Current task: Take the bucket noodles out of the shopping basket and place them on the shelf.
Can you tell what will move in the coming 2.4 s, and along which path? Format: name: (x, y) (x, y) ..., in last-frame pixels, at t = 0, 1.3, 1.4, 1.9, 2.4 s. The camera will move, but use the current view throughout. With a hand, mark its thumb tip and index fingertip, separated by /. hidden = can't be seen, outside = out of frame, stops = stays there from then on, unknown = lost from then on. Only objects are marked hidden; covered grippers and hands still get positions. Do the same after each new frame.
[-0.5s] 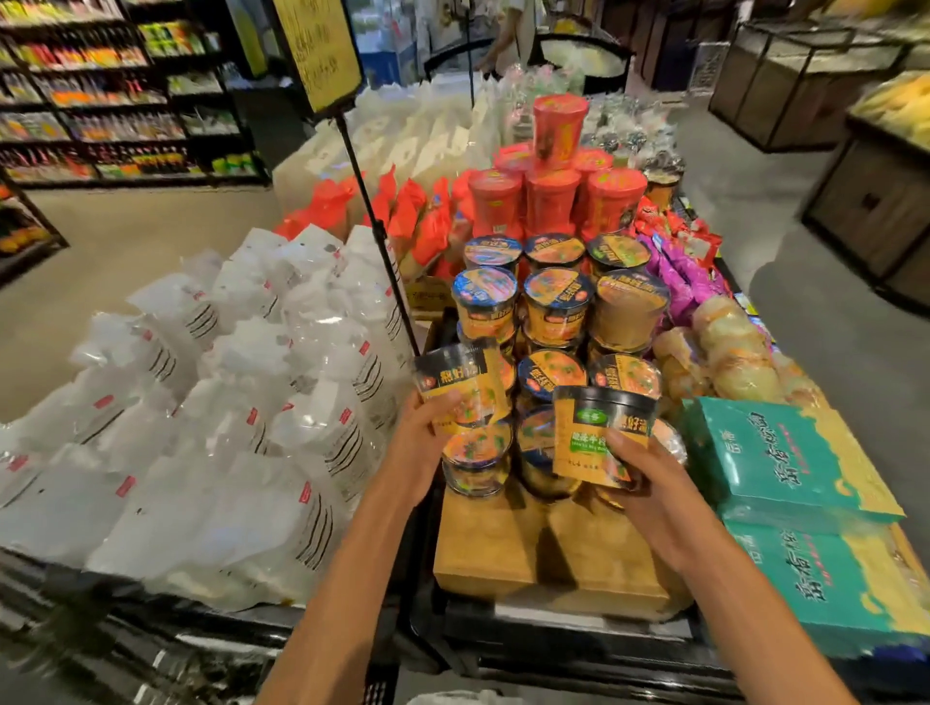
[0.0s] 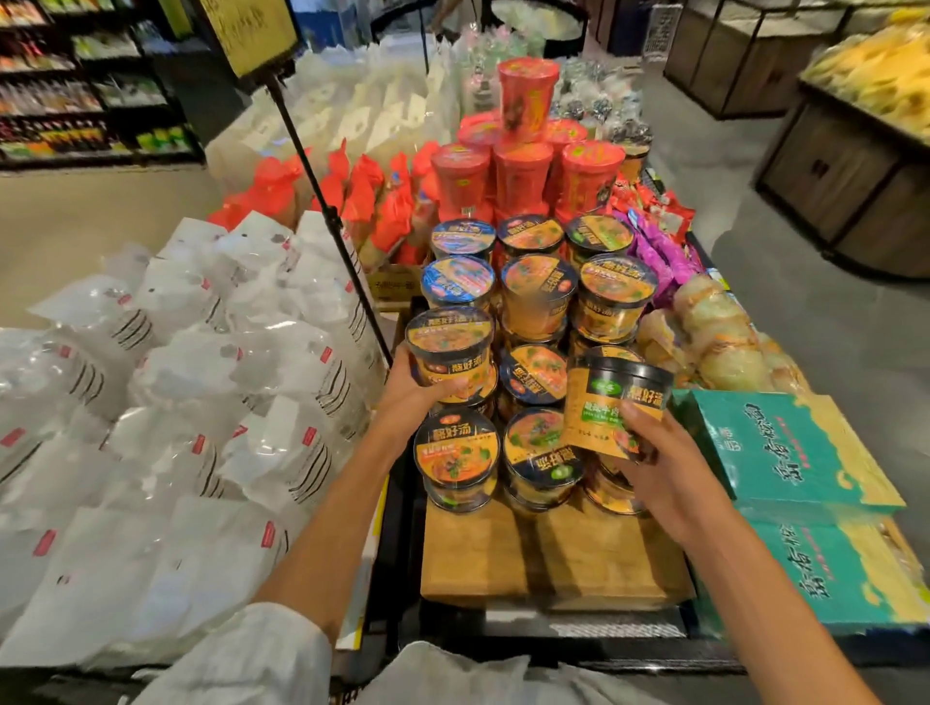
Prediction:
black-lidded noodle bucket with green label: (616, 403) (565, 349) (561, 343) (545, 348) (545, 349)
left hand: (468, 380)/(432, 338) (446, 428)/(441, 425) (446, 427)/(442, 425) (446, 426)/(439, 424) (432, 422)/(438, 426)
right hand: (620, 410)/(613, 388) (541, 366)/(580, 333) (536, 365)/(581, 326) (525, 379)/(568, 331) (537, 376)/(575, 329)

